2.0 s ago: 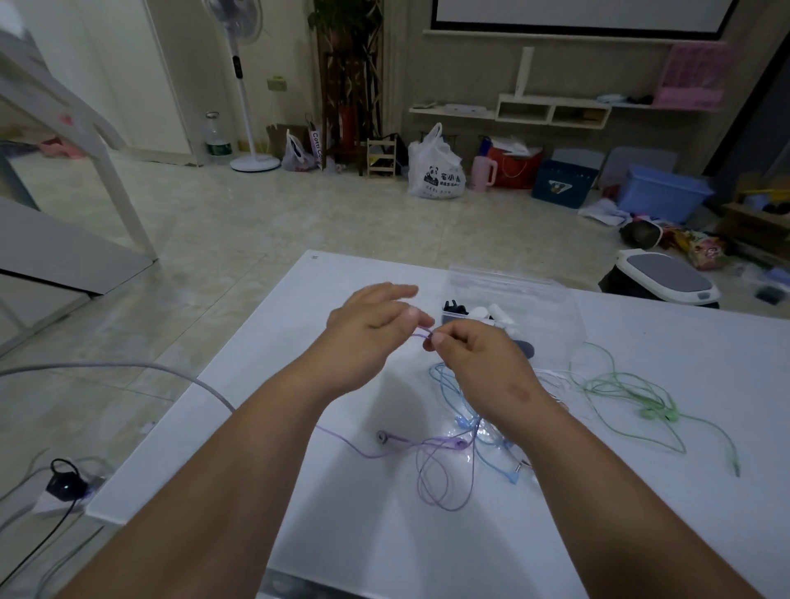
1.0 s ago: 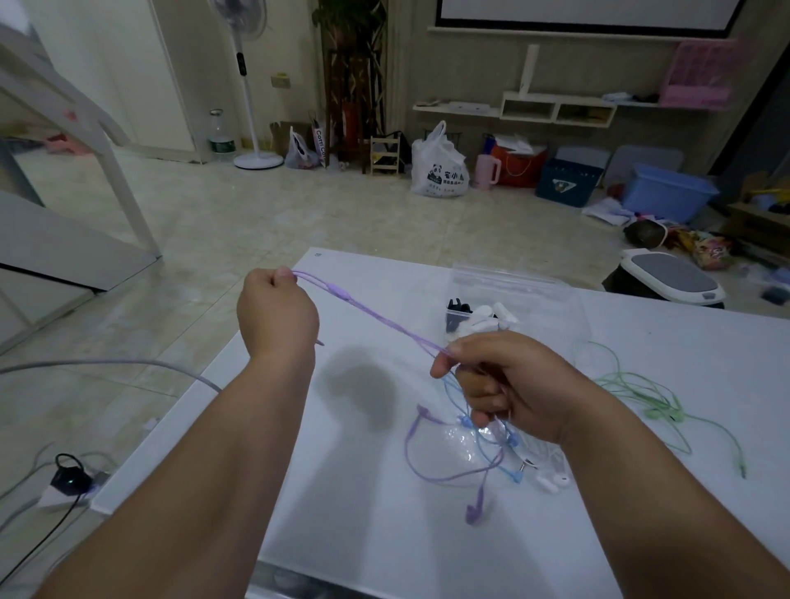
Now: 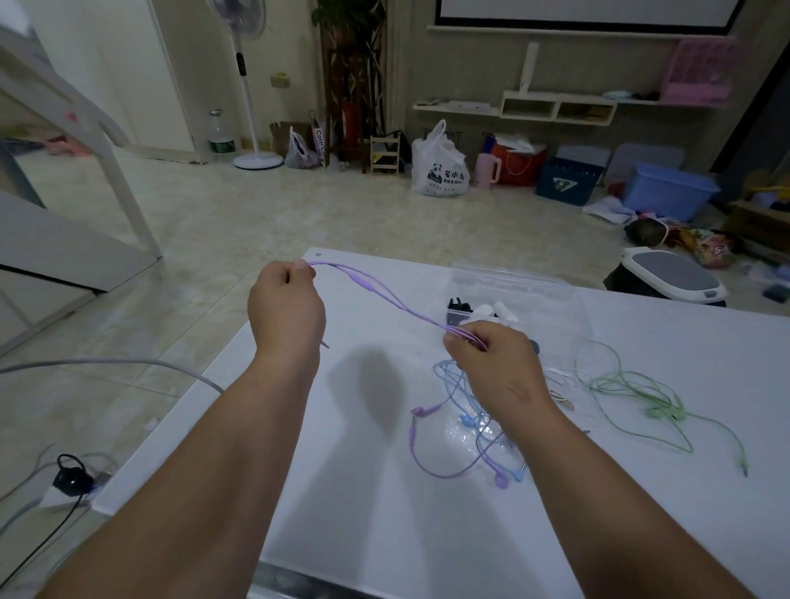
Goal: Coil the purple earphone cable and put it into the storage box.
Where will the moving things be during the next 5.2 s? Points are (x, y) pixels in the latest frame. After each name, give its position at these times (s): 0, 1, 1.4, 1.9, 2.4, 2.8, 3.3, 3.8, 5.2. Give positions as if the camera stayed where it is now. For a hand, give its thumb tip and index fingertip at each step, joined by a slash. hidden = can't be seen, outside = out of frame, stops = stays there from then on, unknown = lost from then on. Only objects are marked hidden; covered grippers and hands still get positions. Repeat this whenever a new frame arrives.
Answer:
purple earphones: (395, 301) (420, 333) (438, 329) (438, 326) (429, 331) (416, 338) (427, 342) (424, 332) (422, 291)
left hand: (294, 262)/(314, 273) (377, 315)/(401, 295) (414, 312)/(414, 322) (403, 315)/(406, 327) (402, 309)/(425, 348) (364, 287)/(373, 312) (348, 319)/(335, 331) (388, 340)/(412, 278) (377, 306)/(366, 321)
right hand: (451, 336)/(456, 354) (451, 329)/(450, 322) (456, 322)/(456, 322) (460, 333)/(447, 321) (456, 333)/(445, 327) (450, 334)/(439, 325) (456, 331)/(444, 325) (457, 320)/(439, 320) (484, 318)/(475, 341)

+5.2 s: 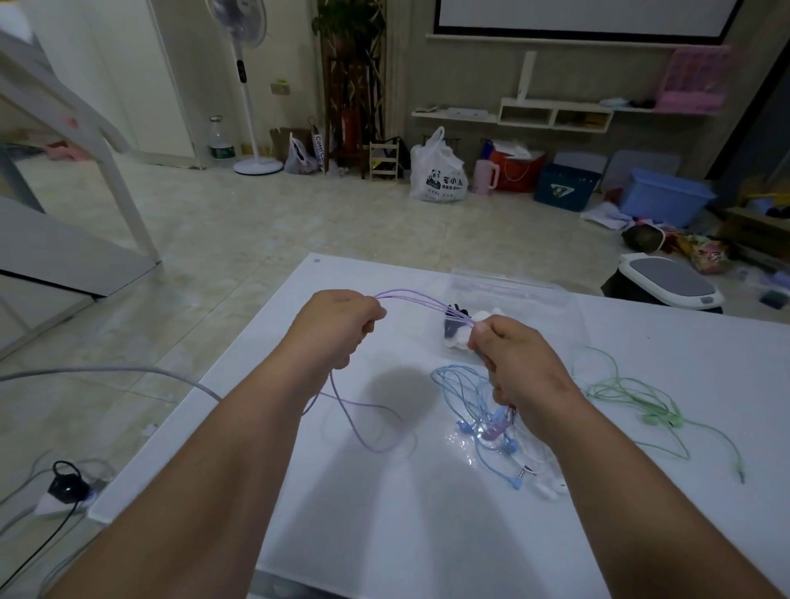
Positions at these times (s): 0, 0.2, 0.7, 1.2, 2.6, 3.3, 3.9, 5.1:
purple earphones: (420, 298) (432, 311) (414, 282) (413, 327) (384, 310) (377, 361) (366, 364) (417, 386)
left hand: (375, 313)/(364, 328) (382, 329)/(382, 347) (402, 336)/(401, 340) (393, 307)/(396, 310) (304, 249)/(340, 248) (269, 262)/(306, 301) (311, 272)/(334, 307) (430, 317)/(410, 345)
right hand: (482, 325)/(472, 347) (515, 307)/(508, 323) (485, 324)/(473, 333) (408, 373)/(396, 354) (430, 343)/(437, 387) (429, 380)/(427, 408) (438, 345)/(428, 360) (435, 328)/(433, 342)

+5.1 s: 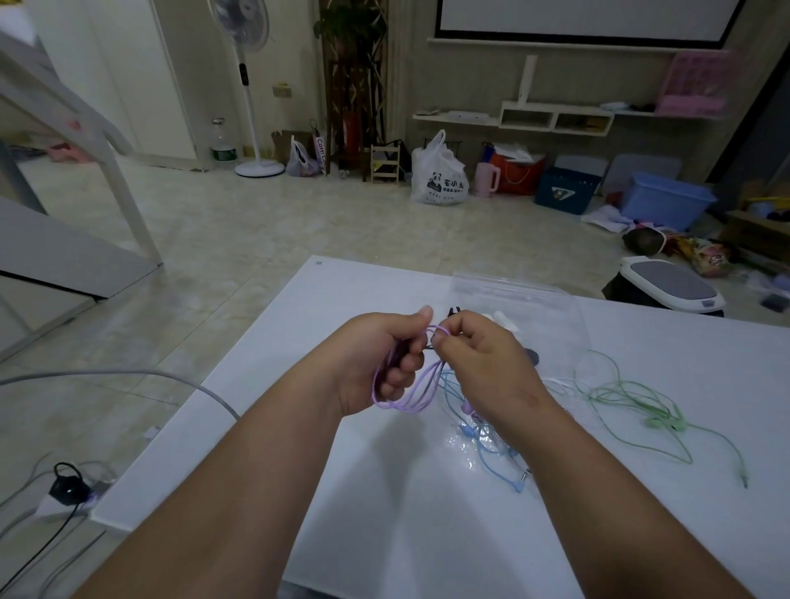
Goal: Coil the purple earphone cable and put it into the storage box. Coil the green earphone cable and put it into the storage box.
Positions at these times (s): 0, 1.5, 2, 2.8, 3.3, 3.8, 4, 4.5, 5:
purple earphones: (420, 389) (430, 397) (458, 396) (470, 392) (473, 427) stops
green earphones: (652, 410) (652, 410) (652, 410) (652, 410) (652, 410) (652, 410) (652, 410) (652, 410) (704, 424)
blue earphones: (481, 438) (481, 438) (481, 438) (481, 438) (510, 400) (513, 410) (516, 422) (489, 394) (489, 394)
white earphones: (537, 480) (537, 480) (537, 480) (537, 480) (541, 465) (563, 447) (572, 442) (562, 424) (562, 424)
left hand: (433, 320)/(413, 348) (404, 377)/(419, 379) (439, 380)/(457, 379) (451, 374)/(469, 375) (442, 360)/(457, 361) (482, 329)/(496, 327) (531, 340)/(545, 336) (620, 401)/(631, 371) (627, 424)/(662, 377)
right hand: (437, 331)/(435, 346) (445, 411)/(441, 417) (475, 428)/(471, 421) (487, 428)/(479, 415) (521, 399)/(501, 390) (599, 405)/(575, 397) (631, 409)/(611, 394) (635, 448)/(655, 381) (686, 438)/(710, 456)

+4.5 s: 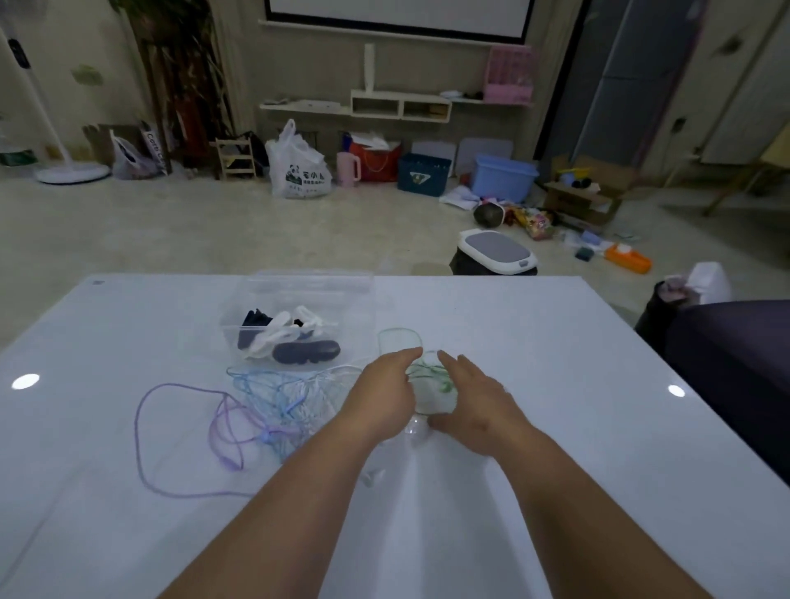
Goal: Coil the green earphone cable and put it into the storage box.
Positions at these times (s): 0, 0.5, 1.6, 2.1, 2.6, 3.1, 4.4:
purple earphones: (228, 435) (228, 435) (228, 435) (228, 435) (207, 429) (226, 408) (197, 392)
green earphones: (432, 375) (454, 386) (98, 444) (44, 518) (71, 544) (169, 492) (160, 486)
left hand: (405, 376)/(418, 344) (408, 398)/(434, 345) (80, 467)/(129, 425) (22, 493)/(102, 454) (155, 415)/(158, 430) (199, 386)/(221, 358) (133, 461)/(147, 459)
right hand: (425, 417)/(442, 348) (457, 398)/(470, 410) (156, 422)/(142, 442) (106, 498)/(119, 504) (132, 512)/(151, 523) (216, 441)/(233, 446) (183, 446)/(200, 407)

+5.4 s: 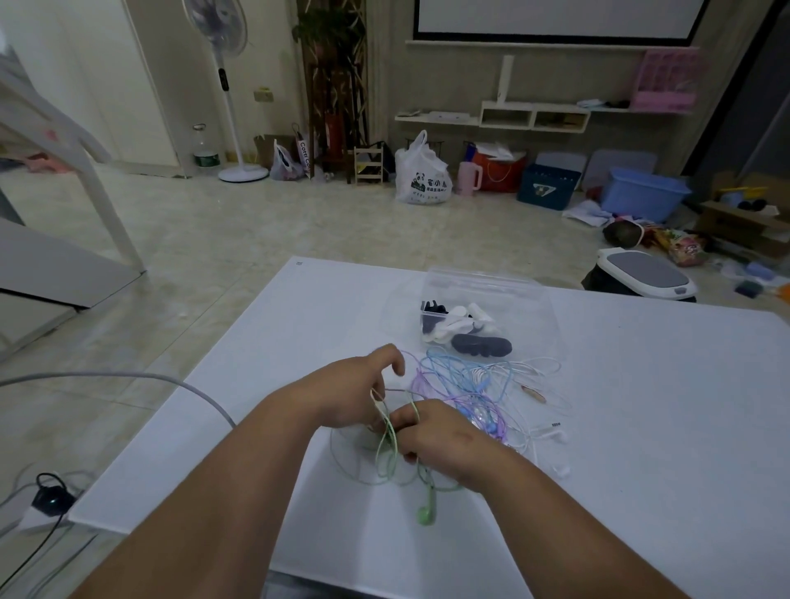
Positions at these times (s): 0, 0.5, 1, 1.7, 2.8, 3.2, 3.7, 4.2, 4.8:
purple earphones: (463, 405) (463, 405) (417, 371) (467, 352) (441, 404) stops
green earphones: (389, 445) (383, 443) (379, 444) (379, 443) (378, 397) (381, 372) (396, 375) (398, 384) (402, 403)
blue earphones: (459, 379) (459, 379) (465, 370) (486, 361) (485, 456) stops
left hand: (387, 428)/(402, 375) (359, 406)/(370, 418) (351, 408)/(361, 420) (356, 409)/(365, 420) (346, 374)/(368, 344) (298, 350)/(313, 355) (367, 409)/(371, 403) (379, 392)/(379, 399) (373, 375)/(369, 383)
right hand: (405, 445)/(381, 446) (422, 417)/(401, 418) (433, 405)/(428, 402) (470, 381)/(468, 388) (419, 392)/(404, 390) (447, 353)/(428, 352) (438, 345)/(417, 343) (445, 344)/(425, 341) (457, 346)/(438, 344)

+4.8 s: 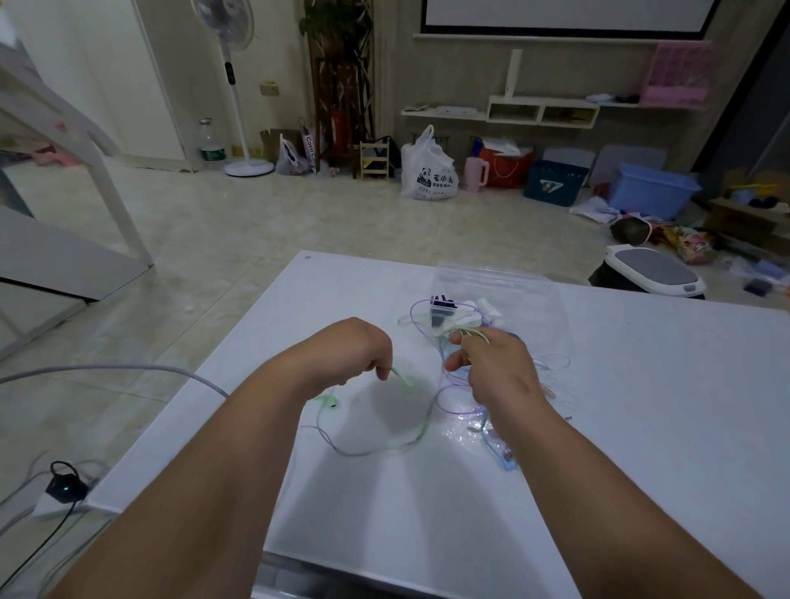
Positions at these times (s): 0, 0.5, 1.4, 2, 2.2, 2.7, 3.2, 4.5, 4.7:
green earphones: (413, 395) (421, 394) (347, 377) (350, 375) (381, 394) (394, 358) (387, 375) (414, 350) (418, 354)
left hand: (385, 367)/(381, 375) (353, 413)/(346, 413) (324, 314)/(328, 316) (358, 300)/(373, 320) (379, 308)/(378, 314) (344, 296)/(365, 292) (324, 290)/(347, 301) (364, 321)/(359, 327) (358, 315)/(351, 324)
right hand: (468, 340)/(449, 337) (462, 336)/(442, 332) (470, 319)/(453, 330) (462, 322)/(447, 332) (449, 334)/(438, 338) (424, 348)/(416, 350) (432, 349)/(420, 360) (436, 343)/(422, 355) (439, 346)/(430, 360)

